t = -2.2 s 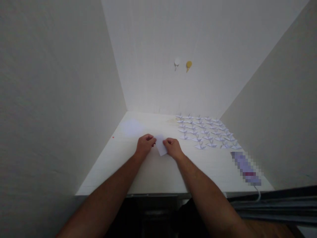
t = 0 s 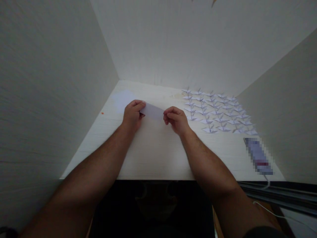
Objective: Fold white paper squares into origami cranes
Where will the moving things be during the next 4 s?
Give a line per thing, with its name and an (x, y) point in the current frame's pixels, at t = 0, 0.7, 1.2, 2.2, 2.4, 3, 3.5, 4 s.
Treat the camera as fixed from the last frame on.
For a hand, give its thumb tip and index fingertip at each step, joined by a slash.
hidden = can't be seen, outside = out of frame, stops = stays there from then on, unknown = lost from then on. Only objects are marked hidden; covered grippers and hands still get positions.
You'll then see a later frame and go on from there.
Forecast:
folded white paper square: (153, 112) (153, 119) (158, 120) (160, 121) (160, 121) (159, 121) (158, 117) (158, 117)
left hand: (147, 105)/(144, 105) (156, 111)/(155, 109) (158, 114)/(157, 113) (158, 116)/(158, 116) (158, 116)/(158, 116) (157, 115)/(157, 116) (157, 111)/(155, 113) (156, 111)/(154, 114)
right hand: (166, 111)/(164, 115) (159, 120)/(160, 120) (161, 115)/(164, 117) (163, 116)/(165, 118) (163, 116)/(165, 118) (163, 115)/(165, 118) (160, 114)/(162, 112) (161, 112)/(163, 115)

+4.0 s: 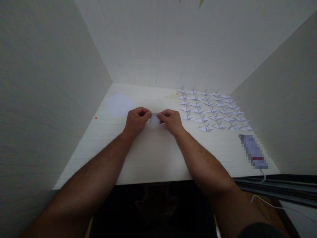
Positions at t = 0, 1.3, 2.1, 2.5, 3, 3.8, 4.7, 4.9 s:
folded white paper square: (154, 119) (151, 115) (153, 116) (152, 125) (152, 124) (154, 120) (156, 121) (156, 122)
left hand: (152, 114)/(150, 116) (145, 109)/(145, 112) (147, 111)/(147, 114) (156, 117)/(154, 119) (155, 116)/(153, 118) (153, 115)/(155, 115) (153, 116)/(154, 116) (154, 118)/(153, 119)
right hand: (156, 114)/(159, 117) (155, 118)/(157, 122) (158, 117)/(157, 123) (157, 123)/(157, 129) (156, 121)/(159, 129) (157, 116)/(160, 124) (160, 116)/(159, 119) (160, 117)/(159, 120)

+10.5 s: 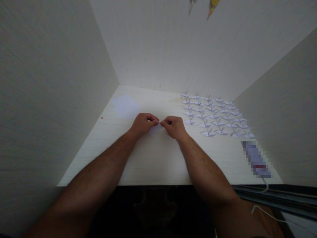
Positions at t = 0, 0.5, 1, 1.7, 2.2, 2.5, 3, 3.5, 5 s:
right hand: (161, 122)/(162, 125) (163, 119)/(165, 124) (166, 116)/(167, 120) (164, 118)/(166, 122) (165, 116)/(164, 118) (164, 120)/(166, 122) (163, 123)/(158, 121) (164, 126)/(159, 123) (162, 123)/(162, 127)

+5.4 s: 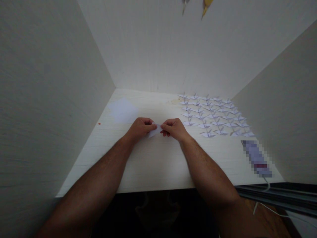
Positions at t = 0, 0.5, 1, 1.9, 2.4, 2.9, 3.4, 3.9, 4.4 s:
folded white paper square: (156, 130) (157, 130) (156, 129) (158, 128) (160, 128) (162, 129) (158, 124) (156, 121) (160, 122)
left hand: (157, 126)/(154, 129) (158, 127)/(154, 129) (156, 126)/(152, 129) (160, 127)/(154, 130) (161, 126)/(158, 130) (160, 128)/(157, 131) (158, 124)/(155, 127) (155, 121)/(153, 122) (160, 125)/(158, 117)
right hand: (160, 126)/(161, 130) (161, 127)/(161, 130) (160, 126)/(162, 131) (161, 126)/(162, 128) (160, 124)/(163, 126) (160, 123)/(162, 125) (160, 123)/(162, 127) (162, 122)/(162, 126) (165, 117)/(166, 124)

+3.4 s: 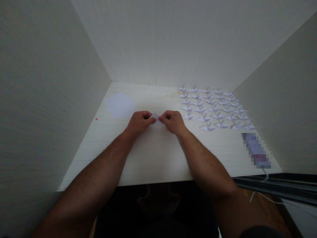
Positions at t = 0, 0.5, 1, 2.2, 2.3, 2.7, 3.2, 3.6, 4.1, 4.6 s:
left hand: (156, 119)/(154, 121) (153, 115)/(151, 116) (158, 119)/(156, 111) (159, 121)/(157, 113) (159, 121)/(155, 115) (159, 120)/(155, 119) (158, 118)/(155, 120) (156, 115)/(153, 110) (155, 115)/(152, 115) (153, 113)/(152, 111)
right hand: (159, 117)/(161, 121) (160, 116)/(161, 120) (163, 110)/(165, 118) (158, 116)/(160, 115) (158, 116)/(160, 115) (158, 117)/(159, 115) (158, 117)/(160, 115) (162, 117)/(161, 116) (161, 117)/(162, 115) (161, 119)/(156, 116)

